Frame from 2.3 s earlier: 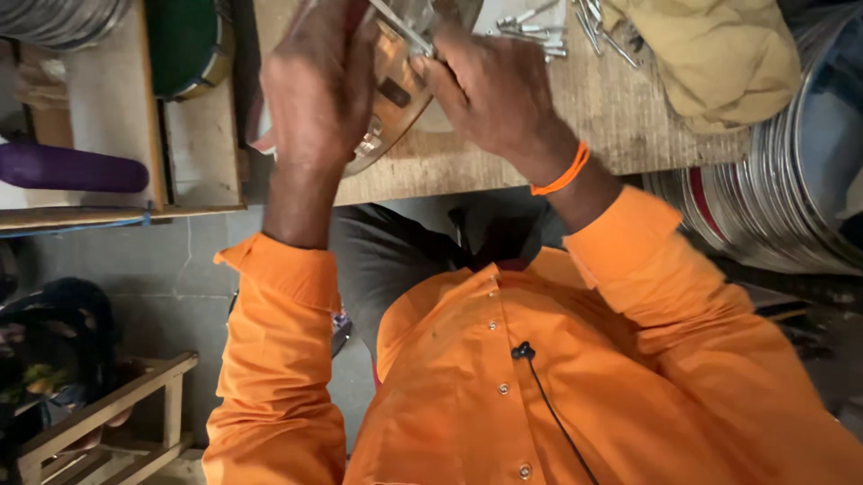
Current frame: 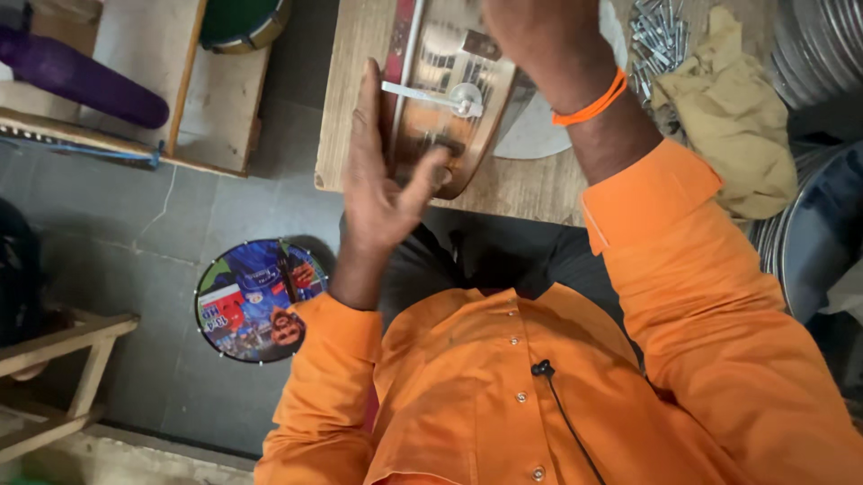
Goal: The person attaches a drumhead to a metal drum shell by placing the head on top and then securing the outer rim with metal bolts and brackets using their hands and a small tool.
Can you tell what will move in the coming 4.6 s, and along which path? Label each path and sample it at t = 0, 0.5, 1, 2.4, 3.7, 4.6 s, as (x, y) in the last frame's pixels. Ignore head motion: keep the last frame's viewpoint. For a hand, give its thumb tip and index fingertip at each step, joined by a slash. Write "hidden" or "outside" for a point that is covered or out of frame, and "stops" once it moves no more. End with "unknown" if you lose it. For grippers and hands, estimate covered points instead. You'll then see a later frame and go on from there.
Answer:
metal drum shell with red rim: (452, 81) (445, 55) (449, 54) (433, 68) (439, 38) (456, 65)
steel hook bolt: (423, 96) (423, 96) (423, 96) (421, 19) (393, 69) (456, 197)
left hand: (447, 141)/(363, 60) (501, 117)/(354, 34) (463, 74)/outside (479, 75)/outside (474, 102)/(349, 50) (424, 88)/(388, 72)

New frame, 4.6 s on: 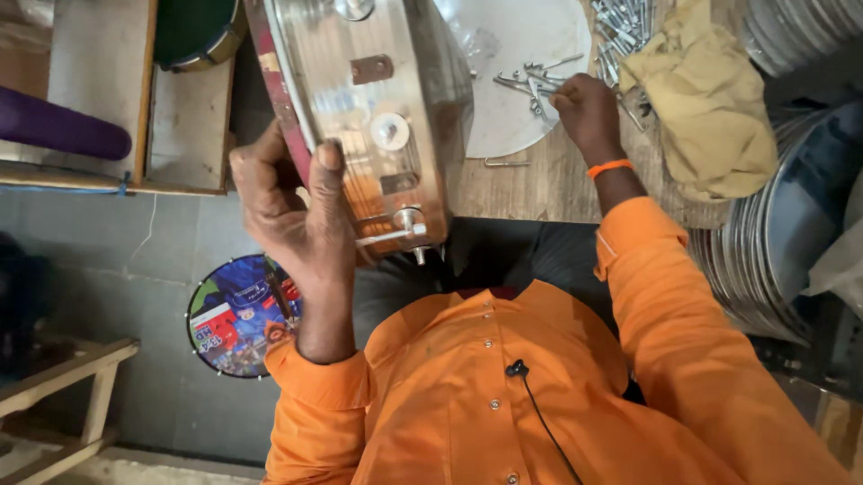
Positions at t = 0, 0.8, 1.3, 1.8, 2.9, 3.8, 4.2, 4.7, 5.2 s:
metal drum shell with red rim: (371, 115) (382, 158) (376, 186) (376, 189) (380, 194) (364, 179) (361, 165) (357, 158) (337, 137)
steel hook bolt: (550, 89) (427, 129) (293, 164) (318, 153) (319, 162) (340, 155) (337, 151) (328, 145) (268, 104)
left hand: (338, 146)/(301, 130) (364, 205)/(315, 166) (362, 200)/(307, 164) (364, 201)/(315, 169) (367, 205)/(313, 169) (346, 205)/(282, 170) (343, 197)/(284, 167) (332, 171)/(277, 147) (277, 136)/(217, 114)
right hand: (552, 102)/(560, 101) (425, 132)/(428, 110) (307, 179)/(306, 148) (340, 161)/(349, 146) (335, 172)/(337, 148) (442, 101)/(458, 103) (399, 134)/(410, 136) (411, 151)/(416, 124) (602, 173)/(599, 163)

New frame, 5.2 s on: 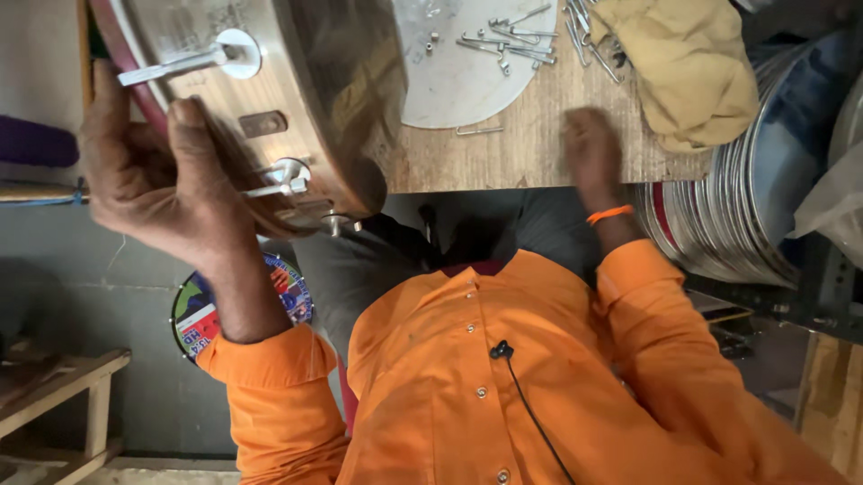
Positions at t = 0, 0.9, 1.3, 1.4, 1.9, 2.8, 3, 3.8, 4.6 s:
metal drum shell with red rim: (263, 101) (284, 77) (284, 93) (279, 104) (342, 142) (332, 146) (333, 143) (332, 141) (326, 137)
small steel wrench: (619, 57) (611, 67) (679, 20) (704, 3) (448, 241) (355, 176) (342, 175) (349, 216) (341, 229)
steel hook bolt: (173, 66) (211, 61) (213, 61) (211, 63) hidden hidden hidden hidden hidden
left hand: (188, 104)/(112, 81) (222, 98)/(137, 66) (221, 97)/(142, 66) (216, 96)/(144, 67) (273, 79)/(258, 118) (261, 93)/(253, 123) (255, 83)/(255, 127) (257, 80)/(255, 130) (246, 82)/(238, 112)
right hand: (572, 127)/(568, 117) (633, 63)/(622, 62) (701, 17)/(691, 8) outside (467, 226)/(505, 230) (371, 154)/(377, 118) (400, 173)/(385, 122) (375, 252)/(363, 271) (377, 240)/(376, 263)

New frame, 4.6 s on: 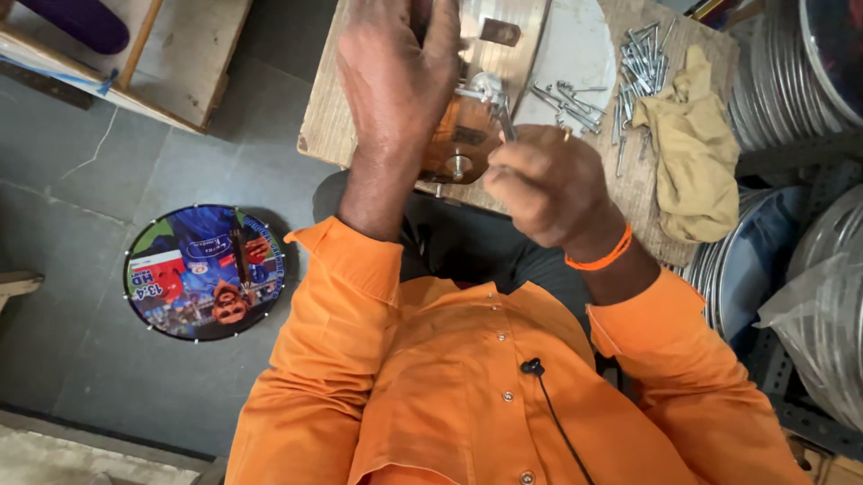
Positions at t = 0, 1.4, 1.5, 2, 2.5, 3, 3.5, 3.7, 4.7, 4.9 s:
small steel wrench: (507, 129) (592, 65) (624, 84) (524, 133) (521, 121) (540, 117) (493, 109) (504, 116) (504, 122) (534, 59)
left hand: outside/(422, 15) (452, 8)/outside (453, 6)/outside outside/(442, 25) outside/(432, 24) outside/(410, 1) outside outside/(418, 8) outside/(426, 14) outside/(435, 12)
right hand: (492, 171)/(499, 183) (648, 2)/outside (651, 81)/(648, 51) (495, 166)/(501, 185) (496, 160)/(502, 162) (530, 143)/(529, 147) (455, 174)/(459, 182) (468, 172)/(477, 181) (478, 169)/(482, 177) (564, 20)/outside

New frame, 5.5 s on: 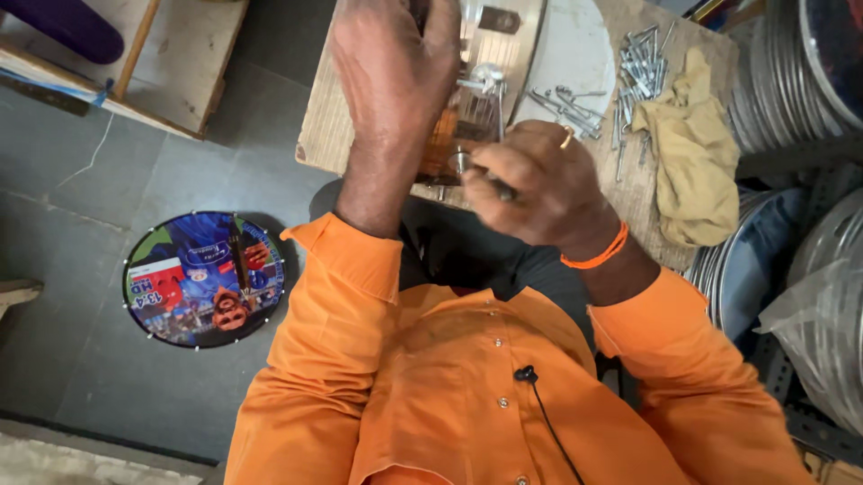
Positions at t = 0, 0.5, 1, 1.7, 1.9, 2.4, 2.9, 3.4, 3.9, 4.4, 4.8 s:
metal drum shell with red rim: (479, 67) (470, 71) (463, 72) (450, 66) (457, 65) (476, 63) (479, 62) (478, 67) stops
small steel wrench: hidden (535, 39) (550, 148) (611, 149) (616, 139) stops
steel hook bolt: hidden hidden hidden outside outside outside outside (460, 3) (461, 3) (460, 4) (462, 11)
small steel nut: hidden hidden hidden hidden hidden (567, 127) (556, 68) (516, 22) (515, 23) stops
left hand: outside/(414, 22) outside (431, 2)/outside (407, 22)/outside (407, 19)/outside (427, 30)/outside (434, 35)/outside (436, 42)/outside (438, 43)/outside (437, 46)/outside (437, 50)/outside
right hand: (470, 169)/(481, 184) outside (545, 172)/(543, 163) (574, 172)/(572, 163) (588, 154)/(587, 145) (572, 130)/(574, 125) (571, 70)/(582, 57) (519, 23)/(531, 14) (518, 28)/(532, 16) (532, 37)/(543, 3) (521, 34)/(542, 10)

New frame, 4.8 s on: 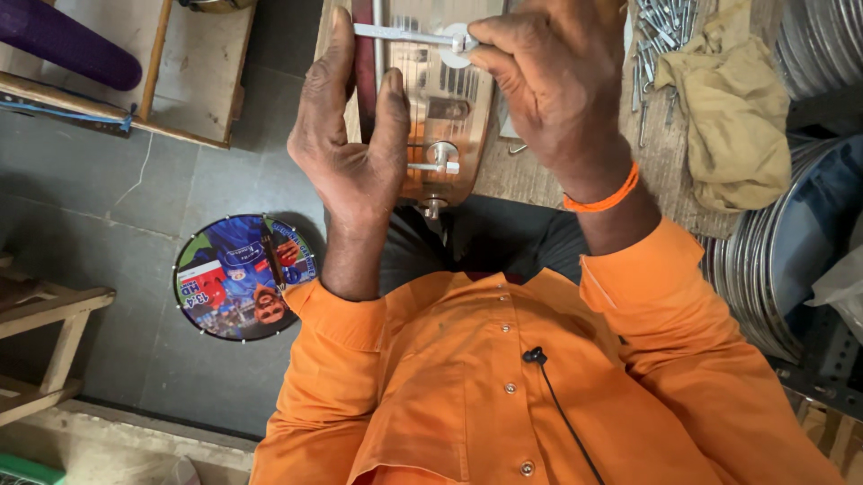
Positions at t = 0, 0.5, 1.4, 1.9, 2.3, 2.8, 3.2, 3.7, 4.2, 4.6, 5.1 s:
metal drum shell with red rim: (434, 97) (434, 97) (436, 97) (446, 102) (444, 100) (435, 104) (413, 98) (413, 105) (418, 109) (401, 106) (405, 108)
small steel wrench: (597, 146) (597, 146) (597, 146) (597, 146) (597, 146) (597, 146) (571, 148) (578, 188) (582, 185) (593, 197) (615, 177)
steel hook bolt: (405, 35) (405, 38) (410, 38) (423, 49) (423, 44) (417, 51) (379, 30) (375, 35) (384, 39) (360, 35) (375, 31)
small steel nut: (471, 43) (470, 43) (475, 43) (486, 55) (485, 51) (437, 35) stops
left hand: (387, 78)/(337, 25) (390, 79)/(335, 25) (394, 82)/(343, 32) (405, 85)/(357, 36) (409, 83)/(362, 33) (398, 85)/(354, 34) (367, 72)/(318, 23) (363, 80)/(312, 37) (370, 86)/(319, 37) (347, 80)/(297, 40) (350, 80)/(302, 44)
right hand: (469, 52)/(483, 28) (472, 48)/(484, 33) (470, 55)/(489, 34) (483, 71)/(496, 41) (482, 67)/(497, 45) (535, 76)/(553, 57) (578, 168)/(568, 146) (577, 193)/(582, 177) (578, 194)/(580, 173) (565, 226)/(562, 195) (633, 164)/(630, 164)

